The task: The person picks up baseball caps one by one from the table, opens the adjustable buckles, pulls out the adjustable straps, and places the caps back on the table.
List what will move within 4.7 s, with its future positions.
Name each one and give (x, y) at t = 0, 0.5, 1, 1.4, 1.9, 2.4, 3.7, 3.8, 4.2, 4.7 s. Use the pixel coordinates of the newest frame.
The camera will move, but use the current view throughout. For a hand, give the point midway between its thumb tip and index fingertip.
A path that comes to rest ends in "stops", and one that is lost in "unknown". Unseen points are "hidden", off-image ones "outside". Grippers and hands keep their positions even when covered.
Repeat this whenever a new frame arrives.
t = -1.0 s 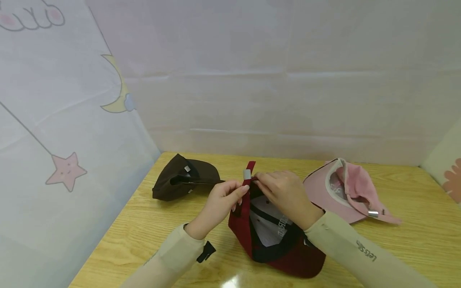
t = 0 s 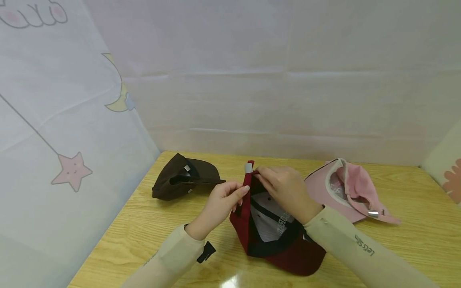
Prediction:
dark red baseball cap: (274, 226) (274, 222) (274, 218) (274, 216) (276, 214) (276, 212) (275, 209) (274, 209) (271, 204) (265, 199)
left hand: (251, 195) (252, 192) (251, 191) (251, 190) (252, 193) (250, 198) (254, 209) (252, 206) (244, 199) (238, 194)
right hand: (262, 176) (263, 172) (263, 168) (263, 165) (266, 161) (266, 160) (273, 157) (275, 157) (281, 166) (291, 174)

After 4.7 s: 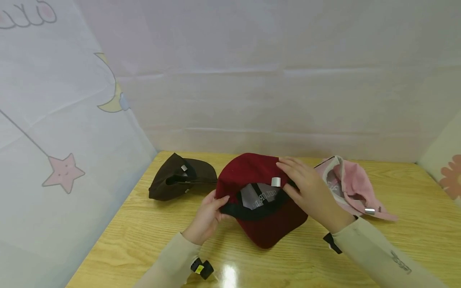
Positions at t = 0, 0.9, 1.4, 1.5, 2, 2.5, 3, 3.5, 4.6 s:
dark red baseball cap: (261, 198) (260, 192) (259, 190) (259, 189) (260, 189) (261, 189) (264, 182) (265, 176) (259, 179)
left hand: (235, 194) (230, 188) (230, 186) (229, 186) (229, 184) (231, 182) (237, 187) (251, 200) (245, 201)
right hand: (287, 173) (307, 180) (308, 188) (307, 189) (307, 202) (307, 208) (306, 205) stops

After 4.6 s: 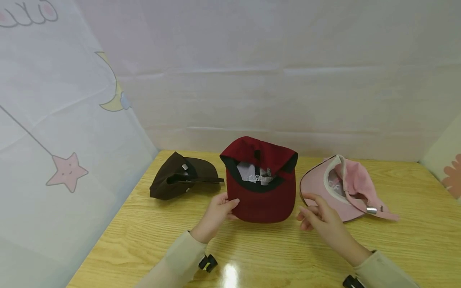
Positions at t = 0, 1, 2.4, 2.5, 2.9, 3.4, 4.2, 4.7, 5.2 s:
dark red baseball cap: (259, 178) (260, 189) stops
left hand: (245, 200) (246, 202) (247, 200) (246, 200) (244, 200) (235, 197) stops
right hand: (307, 202) (318, 205) (323, 210) (324, 210) (327, 211) (334, 214) (356, 218) (360, 217) (362, 222)

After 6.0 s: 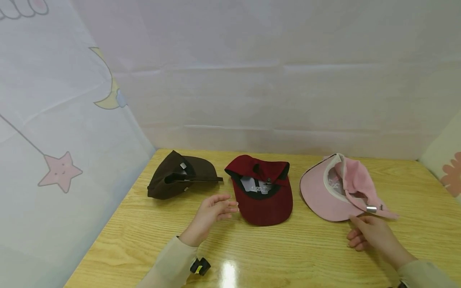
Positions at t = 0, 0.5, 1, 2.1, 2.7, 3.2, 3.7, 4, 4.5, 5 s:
pink baseball cap: (341, 188) (341, 188) (340, 187) (345, 188) (343, 186) (336, 186) (330, 188) (328, 188) (321, 190) (314, 191)
left hand: (235, 200) (235, 200) (236, 200) (237, 200) (237, 200) (238, 201) (238, 200) (238, 200) (240, 200) (245, 202)
right hand: (357, 223) (356, 222) (357, 216) (369, 208) (371, 206) (368, 206) (364, 206) (362, 207) (355, 207) (349, 208)

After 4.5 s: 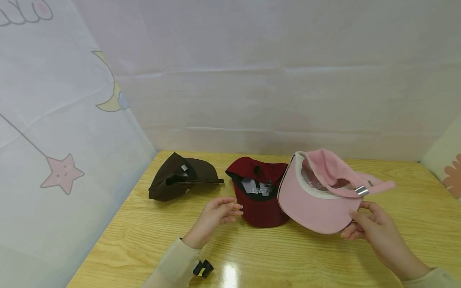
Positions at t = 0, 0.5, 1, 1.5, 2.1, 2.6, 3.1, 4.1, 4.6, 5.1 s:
pink baseball cap: (321, 191) (315, 192) (309, 194) (305, 196) (302, 198) (297, 200) (293, 199) (290, 189) stops
left hand: (240, 202) (245, 204) (250, 204) (257, 205) (264, 206) (265, 204) (266, 210) (268, 205) stops
right hand: (356, 209) (350, 210) (345, 211) (341, 212) (337, 212) (333, 214) (332, 212) (322, 215) (319, 223) (325, 220)

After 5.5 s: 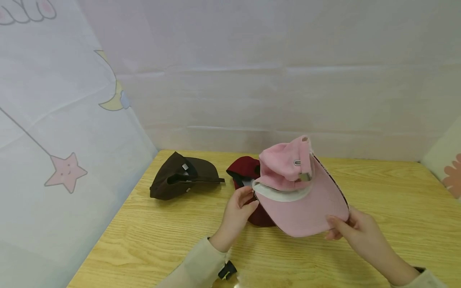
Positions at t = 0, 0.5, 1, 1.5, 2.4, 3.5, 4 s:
pink baseball cap: (299, 188) (299, 192) (298, 194) (295, 197) (292, 198) (299, 194) (301, 196)
left hand: (260, 195) (265, 192) (270, 195) (278, 202) (270, 195) (260, 195) (248, 181)
right hand: (334, 220) (334, 223) (333, 225) (330, 228) (329, 231) (341, 229) (349, 225)

